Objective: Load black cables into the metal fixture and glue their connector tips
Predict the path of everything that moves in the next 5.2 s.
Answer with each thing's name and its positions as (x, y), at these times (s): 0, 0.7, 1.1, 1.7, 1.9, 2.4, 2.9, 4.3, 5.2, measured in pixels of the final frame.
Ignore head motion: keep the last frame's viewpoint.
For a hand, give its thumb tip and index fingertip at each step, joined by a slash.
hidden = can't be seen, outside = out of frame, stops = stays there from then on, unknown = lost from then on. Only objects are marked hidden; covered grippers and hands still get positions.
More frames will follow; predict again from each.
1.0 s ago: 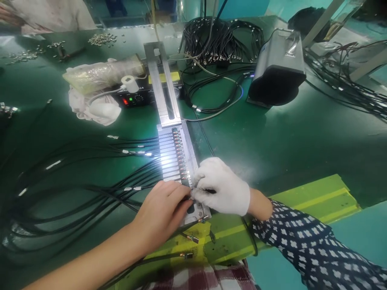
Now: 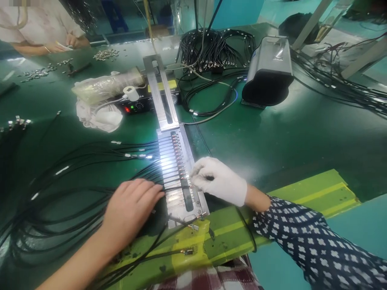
black cable with metal connector: (172, 218) (172, 218) (172, 218) (172, 218) (154, 210) (160, 195) (163, 189) (165, 194) (165, 194)
black cable with metal connector: hidden hidden hidden hidden hidden hidden hidden (159, 246) (161, 205)
left hand: (159, 195)/(160, 192) (158, 191)/(166, 189) (158, 192)/(169, 187) (155, 201)/(170, 187) (155, 213)/(164, 203) (155, 201)/(163, 195) (158, 194)/(169, 190) (156, 260)/(162, 249) (151, 213)/(158, 209)
right hand: (192, 179)/(209, 190) (199, 168)/(195, 171) (203, 169)/(193, 173) (199, 177)/(188, 184) (211, 166)/(194, 175) (205, 168)/(193, 176) (205, 168)/(192, 175) (204, 198)/(187, 202) (211, 175)/(198, 180)

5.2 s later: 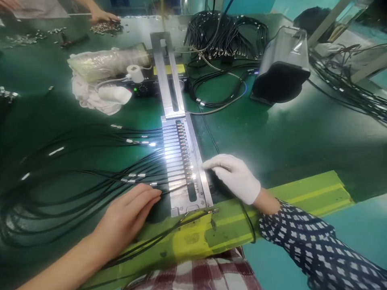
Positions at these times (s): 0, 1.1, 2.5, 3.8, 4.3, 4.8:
black cable with metal connector: (163, 193) (168, 184) (167, 188) stops
black cable with metal connector: (186, 222) (186, 222) (163, 193) (168, 193) stops
black cable with metal connector: (168, 231) (168, 231) (168, 231) (157, 243) (171, 198) (173, 193)
left hand: (153, 201)/(161, 197) (147, 188)/(169, 183) (151, 200)/(164, 195) (152, 241)/(151, 245) (152, 206)/(168, 200) (156, 200)/(176, 194)
right hand: (216, 167)/(203, 171) (212, 169)/(197, 176) (213, 169)/(199, 177) (205, 179)/(195, 189) (210, 172)/(198, 181) (211, 171)/(199, 179)

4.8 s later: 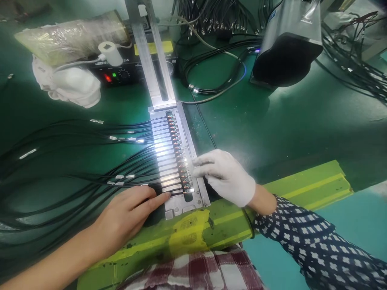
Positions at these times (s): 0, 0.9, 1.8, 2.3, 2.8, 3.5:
slotted metal fixture lid: (152, 53) (152, 53) (147, 67) (146, 79) (114, 168) (172, 162)
grooved metal fixture base: (176, 160) (176, 160) (176, 160) (176, 160) (172, 170) (174, 165)
left hand: (147, 204)/(169, 196) (145, 209)/(167, 195) (167, 145)/(159, 121) (164, 143)/(157, 120) (134, 121)/(139, 116) (152, 116)/(147, 106)
right hand: (208, 169)/(194, 178) (206, 167)/(195, 177) (160, 52)/(150, 38) outside (118, 173)/(90, 189) (176, 214)/(184, 206)

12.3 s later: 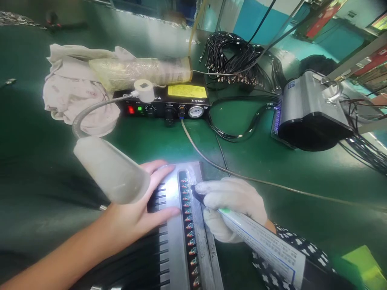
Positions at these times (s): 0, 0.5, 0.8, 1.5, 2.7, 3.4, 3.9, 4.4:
glue dispensing syringe: (255, 235) (254, 233) (252, 231) (252, 232) (259, 236) (262, 240) (259, 237) (276, 254)
right hand: (205, 205)/(206, 205) (204, 204)/(206, 203) (204, 201)/(205, 200) (204, 203)/(205, 201) (207, 206)/(208, 205) (209, 210)/(209, 210) (209, 207)/(208, 207) (215, 215)/(215, 218)

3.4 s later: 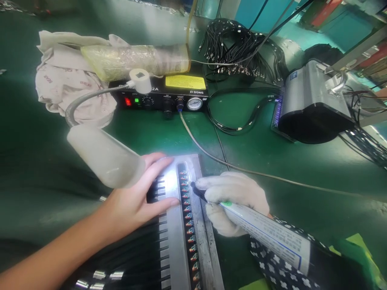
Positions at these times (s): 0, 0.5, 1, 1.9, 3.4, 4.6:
glue dispensing syringe: (257, 226) (254, 223) (270, 239) (263, 236) (258, 231) (270, 248)
right hand: (206, 199)/(207, 199) (206, 197)/(206, 196) (212, 204)/(212, 206) (209, 203)/(208, 207) (209, 200)/(210, 203) (213, 214)/(213, 217)

